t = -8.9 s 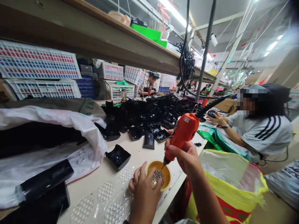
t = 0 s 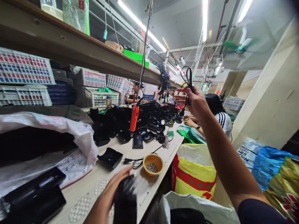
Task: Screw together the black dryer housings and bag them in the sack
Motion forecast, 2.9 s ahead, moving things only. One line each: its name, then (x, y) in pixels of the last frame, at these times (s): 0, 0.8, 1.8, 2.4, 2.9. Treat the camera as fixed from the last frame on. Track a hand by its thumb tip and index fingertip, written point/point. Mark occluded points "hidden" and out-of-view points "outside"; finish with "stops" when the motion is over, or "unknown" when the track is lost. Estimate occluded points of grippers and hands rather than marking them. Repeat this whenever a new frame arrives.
black dryer housing half: (125, 200) (146, 158) (129, 189) (75, 137) (39, 132)
black power cord with circuit board and motor: (183, 106) (185, 84) (140, 81) (159, 100) (209, 120)
left hand: (139, 184)/(134, 163) (155, 157)/(151, 140) (139, 196)/(137, 158) (100, 135)/(91, 105) (70, 120)/(66, 96)
right hand: (184, 88)/(183, 91) (223, 31)/(209, 37) (164, 15)/(162, 20) (173, 60)/(173, 63) (238, 56)/(231, 63)

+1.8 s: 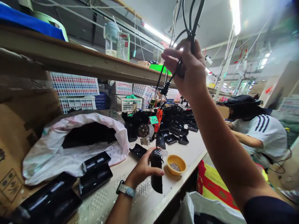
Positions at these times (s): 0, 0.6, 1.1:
black dryer housing half: (156, 170) (130, 124) (120, 118)
black power cord with circuit board and motor: (166, 88) (181, 102) (227, 117)
left hand: (165, 175)/(162, 150) (143, 124)/(135, 106) (132, 113)/(127, 101)
right hand: (185, 44)/(183, 49) (193, 70)/(193, 72) (251, 63)/(243, 70)

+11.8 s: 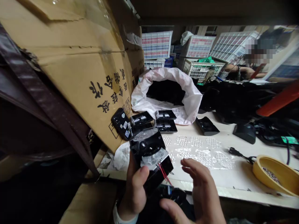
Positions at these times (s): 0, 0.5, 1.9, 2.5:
black dryer housing half: (150, 159) (142, 154) (146, 153) hidden
black power cord with circuit board and motor: (166, 184) (159, 185) (151, 167) (157, 166)
left hand: (145, 161)/(144, 143) (132, 147)/(135, 133) (145, 169)/(142, 143) unknown
right hand: (167, 197)/(183, 162) (172, 192)/(164, 191) (184, 181)/(181, 181) (174, 178)/(165, 175)

